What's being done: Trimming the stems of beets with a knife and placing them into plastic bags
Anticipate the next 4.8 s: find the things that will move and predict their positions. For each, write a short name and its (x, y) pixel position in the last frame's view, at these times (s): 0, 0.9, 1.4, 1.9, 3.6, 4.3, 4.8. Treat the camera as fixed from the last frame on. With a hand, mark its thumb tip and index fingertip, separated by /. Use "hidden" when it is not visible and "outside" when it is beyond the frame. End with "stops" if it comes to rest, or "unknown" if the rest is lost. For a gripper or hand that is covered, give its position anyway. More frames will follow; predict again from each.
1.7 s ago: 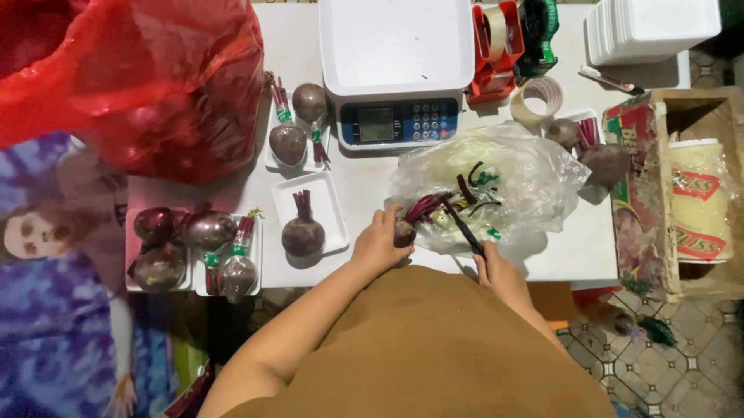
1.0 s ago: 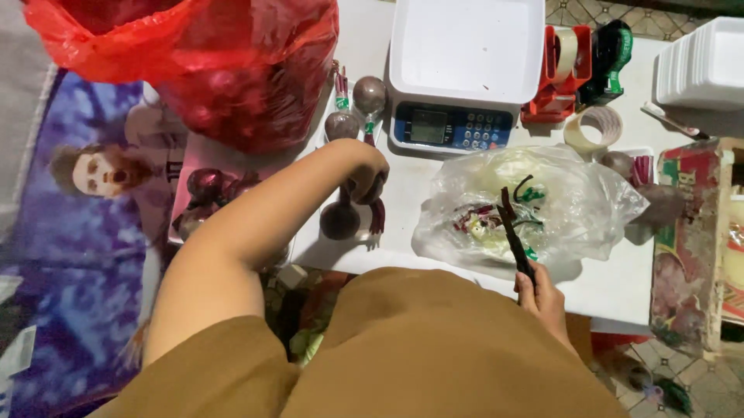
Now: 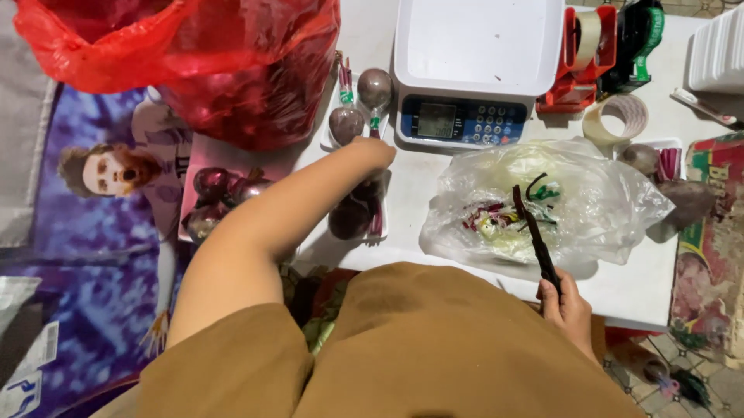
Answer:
black utility knife: (542, 251) (536, 242) (545, 240) (654, 281) hidden (580, 232) (574, 229)
unwrapped beet: (370, 188) (365, 183) (375, 182) (477, 161) (643, 249) stops
unwrapped round beet: (349, 221) (354, 223) (370, 228) (455, 232) (623, 286) stops
white foam tray: (367, 218) (362, 205) (378, 208) (502, 199) (627, 274) stops
white foam tray: (273, 219) (273, 219) (273, 219) (273, 219) (273, 219) (266, 224) (308, 231)
large plastic-wrapped beet: (257, 193) (257, 193) (257, 193) (257, 193) (257, 193) (256, 197) (303, 199)
small plastic-wrapped beet: (277, 240) (277, 240) (277, 240) (277, 240) (277, 240) (271, 246) (314, 251)
left hand: (388, 182)/(398, 159) (369, 217)/(345, 213) (368, 219)/(361, 214) (449, 238)/(445, 209) (432, 226)/(423, 219) (251, 255)/(252, 246) (290, 261)/(285, 248)
right hand: (547, 284)/(546, 273) (544, 278)/(544, 265) (554, 283)/(551, 271) (637, 307)/(635, 297) (645, 304)/(634, 305) (563, 255)/(575, 248) (557, 253)/(571, 242)

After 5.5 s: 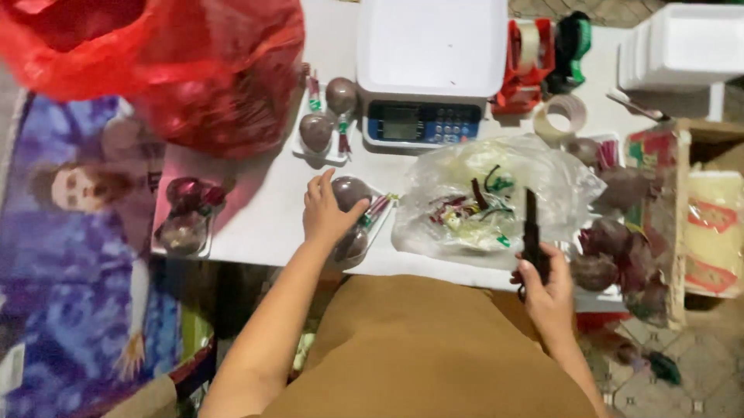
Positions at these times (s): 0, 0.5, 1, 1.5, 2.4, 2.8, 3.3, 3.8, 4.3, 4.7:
black utility knife: (531, 242) (542, 257) (509, 253) (532, 247) (554, 268) (532, 271) (512, 263) (522, 253) (528, 265) (524, 271)
large plastic-wrapped beet: (349, 194) (317, 170) (398, 192) (420, 194) (457, 255) (464, 247) (465, 255) stops
left hand: (365, 202)/(332, 171) (324, 151)/(324, 154) (378, 193)/(405, 186) (388, 169)/(451, 181) (450, 286)/(463, 227) (478, 276)/(457, 216) (462, 238)/(465, 197) (459, 258)/(455, 215) (478, 291)/(465, 222) (485, 287)/(469, 225)
right hand: (526, 264)/(535, 248) (525, 274)/(532, 256) (502, 267)/(501, 238) (529, 264)/(531, 233) (542, 277)/(546, 244) (511, 283)/(501, 230) (503, 272)/(490, 233) (531, 253)/(516, 224) (511, 265)/(504, 234) (515, 273)/(503, 239)

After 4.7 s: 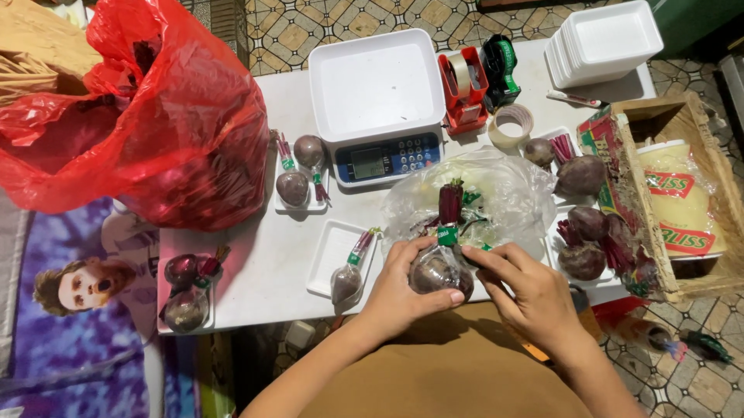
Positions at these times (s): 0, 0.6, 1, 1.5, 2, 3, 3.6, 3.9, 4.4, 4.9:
black utility knife: (494, 274) (500, 272) (501, 272) (508, 269) (519, 271) (521, 288) (521, 292) (523, 292) stops
large plastic-wrapped beet: (441, 274) (440, 273) (440, 272) (442, 272) (448, 276) (439, 284) (440, 287) (446, 288) stops
left hand: (458, 296)/(437, 243) (459, 293)/(437, 242) (460, 293)/(437, 241) (462, 291)/(437, 244) (468, 303)/(443, 250) (455, 306)/(434, 252) (460, 310)/(436, 253) (468, 317)/(441, 258) (463, 305)/(439, 249) (468, 304)/(441, 248)
right hand: (488, 277)/(468, 248) (489, 280)/(469, 249) (489, 279)/(469, 248) (492, 274)/(471, 245) (481, 267)/(470, 250) (484, 281)/(470, 264) stops

